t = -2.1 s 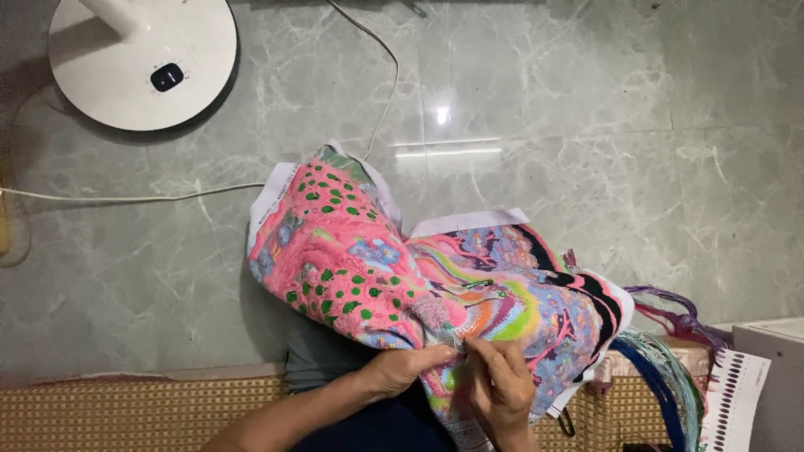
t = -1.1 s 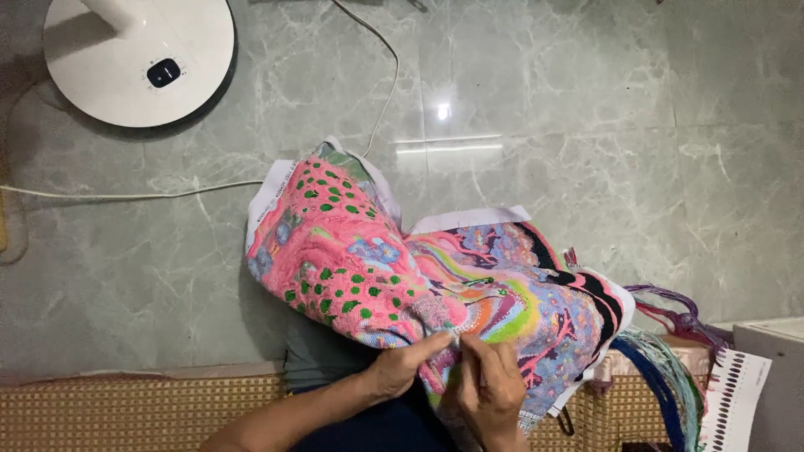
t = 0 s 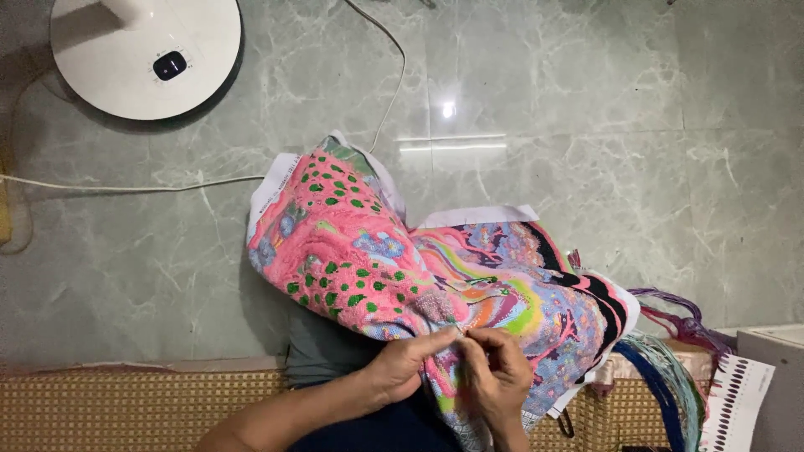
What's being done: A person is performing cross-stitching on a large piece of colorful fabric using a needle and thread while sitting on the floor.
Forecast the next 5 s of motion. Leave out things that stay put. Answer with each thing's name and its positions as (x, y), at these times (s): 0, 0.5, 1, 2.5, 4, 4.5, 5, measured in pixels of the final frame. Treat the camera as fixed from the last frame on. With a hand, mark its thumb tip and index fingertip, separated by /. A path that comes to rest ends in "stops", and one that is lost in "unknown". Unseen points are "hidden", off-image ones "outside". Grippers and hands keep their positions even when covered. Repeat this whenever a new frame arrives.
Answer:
needle with white thread: (461, 333) (455, 334) (465, 300) (460, 333) (448, 337) (448, 339) (451, 349)
left hand: (447, 340)/(460, 338) (449, 354)/(460, 352) (452, 353)/(466, 343) (444, 340)/(456, 339) (450, 351)/(461, 347) (449, 354)/(459, 352) (444, 354)/(450, 363)
right hand: (465, 345)/(469, 336) (457, 340)/(458, 325) (476, 296)/(471, 301) (470, 357)/(465, 330) (449, 341)/(449, 326) (445, 342)/(457, 331) (438, 351)/(441, 365)

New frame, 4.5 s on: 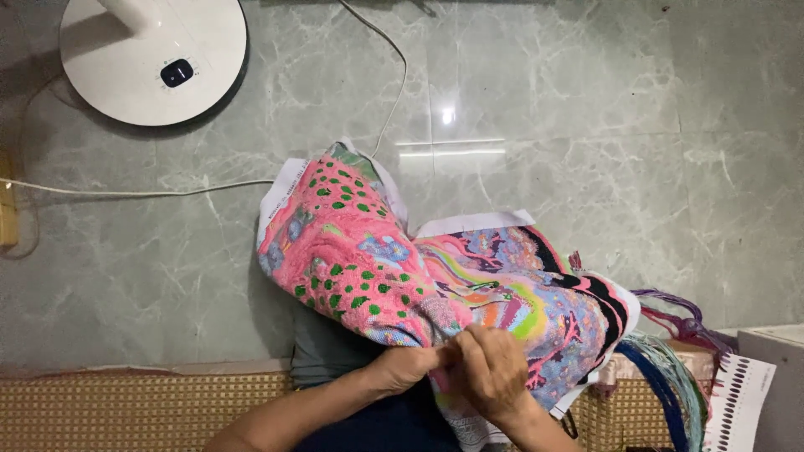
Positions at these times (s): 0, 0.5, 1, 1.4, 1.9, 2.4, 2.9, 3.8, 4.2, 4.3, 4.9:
needle with white thread: (451, 339) (454, 349) (443, 384) (489, 384) (467, 341) (466, 341) (466, 341) (462, 338) (463, 337) (467, 338) (450, 335)
right hand: (447, 343)/(459, 332) (441, 351)/(444, 364) (427, 422)/(426, 421) (504, 398)/(503, 390) (473, 362)/(473, 338) (475, 363)/(472, 338) (478, 362)/(471, 337) (469, 349)/(466, 343) (469, 345)/(469, 341) (475, 345)/(473, 341) (457, 350)/(452, 329)

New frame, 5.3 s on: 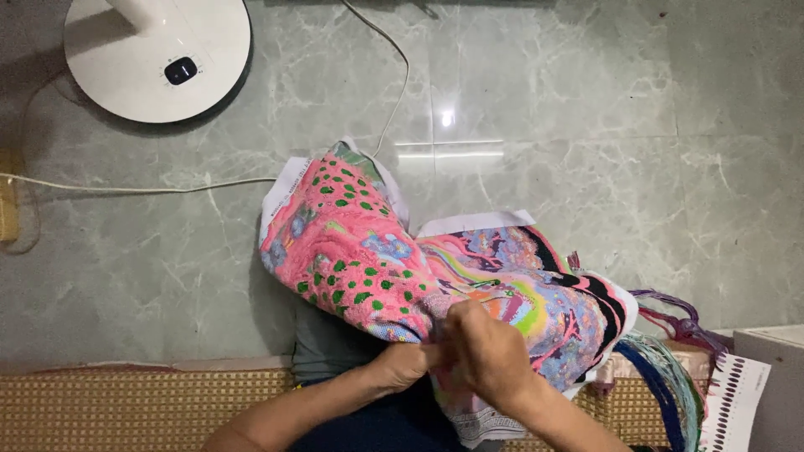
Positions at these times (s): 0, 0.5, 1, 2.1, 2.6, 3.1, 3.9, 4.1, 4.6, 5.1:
needle with white thread: (446, 318) (503, 293) (467, 325) (462, 331) (462, 333) (470, 335) (445, 340) (437, 375) (473, 353) (466, 336)
left hand: (454, 352)/(461, 354) (452, 348)/(463, 345) (452, 337)/(467, 329) (445, 342)/(459, 338) (447, 342)/(460, 338) (448, 342)/(462, 339) (446, 352)/(451, 358) (453, 350)/(462, 357) (451, 354)/(463, 354) (451, 354)/(464, 347)
right hand: (451, 328)/(454, 318) (517, 295)/(511, 289) (475, 346)/(474, 326) (473, 345)/(468, 333) (471, 345)/(467, 335) (476, 341)/(474, 339) (436, 349)/(446, 349) (416, 400)/(418, 401) (483, 362)/(480, 352) (472, 353)/(472, 333)

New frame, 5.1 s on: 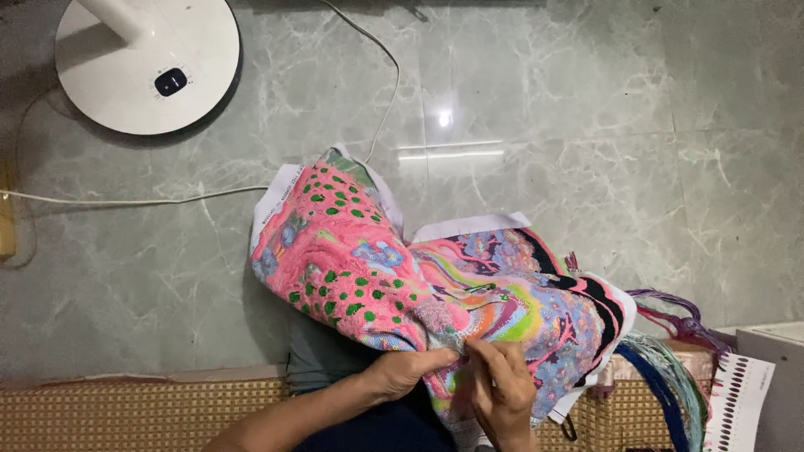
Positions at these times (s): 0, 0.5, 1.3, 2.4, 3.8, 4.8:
needle with white thread: (464, 342) (463, 340) (460, 337) (456, 339) (443, 324) (496, 283)
left hand: (450, 359)/(463, 352) (449, 357)/(462, 352) (441, 348)/(456, 344) (445, 342)/(458, 340) (453, 356)/(459, 353) (451, 356)/(462, 354)
right hand: (470, 359)/(470, 338) (473, 360)/(468, 337) (468, 353)/(467, 335) (466, 352)/(463, 339) (447, 337)/(445, 325) (521, 267)/(519, 264)

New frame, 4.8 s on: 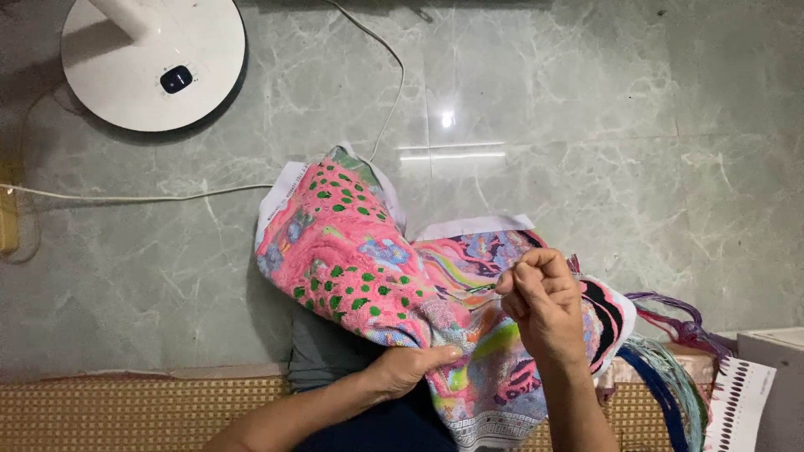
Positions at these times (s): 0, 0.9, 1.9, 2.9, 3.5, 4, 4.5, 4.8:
needle with white thread: (500, 284) (464, 336) (460, 337) (458, 340) (465, 338) (450, 336) (442, 344) (444, 373)
left hand: (452, 357)/(464, 355) (449, 351)/(460, 346) (446, 350)/(456, 351) (446, 346)/(459, 345) (453, 357)/(466, 353) (450, 357)/(461, 353) (446, 363)/(447, 367) (454, 356)/(466, 361)
right hand: (525, 268)/(523, 265) (477, 356)/(469, 334) (472, 351)/(465, 335) (466, 348)/(465, 344) (474, 348)/(468, 340) (456, 350)/(453, 328) (435, 355)/(443, 342) (435, 398)/(434, 397)

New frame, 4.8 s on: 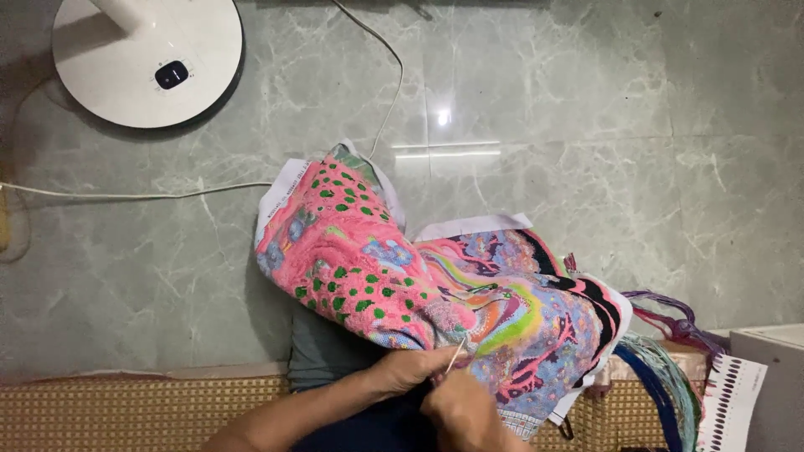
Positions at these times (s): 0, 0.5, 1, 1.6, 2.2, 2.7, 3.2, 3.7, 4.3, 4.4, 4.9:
needle with white thread: (443, 373) (470, 357) (467, 342) (465, 341) (457, 338) (462, 340) (450, 332) (447, 324) (483, 325) (468, 332) (460, 331)
left hand: (454, 356)/(466, 360) (450, 359)/(462, 361) (452, 361)/(462, 358) (448, 360)/(460, 356) (444, 340)/(457, 338) (446, 345)/(459, 342) (449, 354)/(458, 348) (445, 359)/(446, 361) (448, 356)/(455, 354) (448, 356)/(458, 347) (445, 347)/(455, 334)
right hand: (435, 398)/(434, 397) (478, 369)/(472, 358) (473, 360)/(473, 339) (472, 352)/(472, 338) (464, 348)/(465, 337) (469, 349)/(471, 342) (454, 341)/(454, 326) (459, 328)/(456, 324) (498, 327)/(490, 321) (482, 339)/(474, 330) (468, 350)/(467, 332)

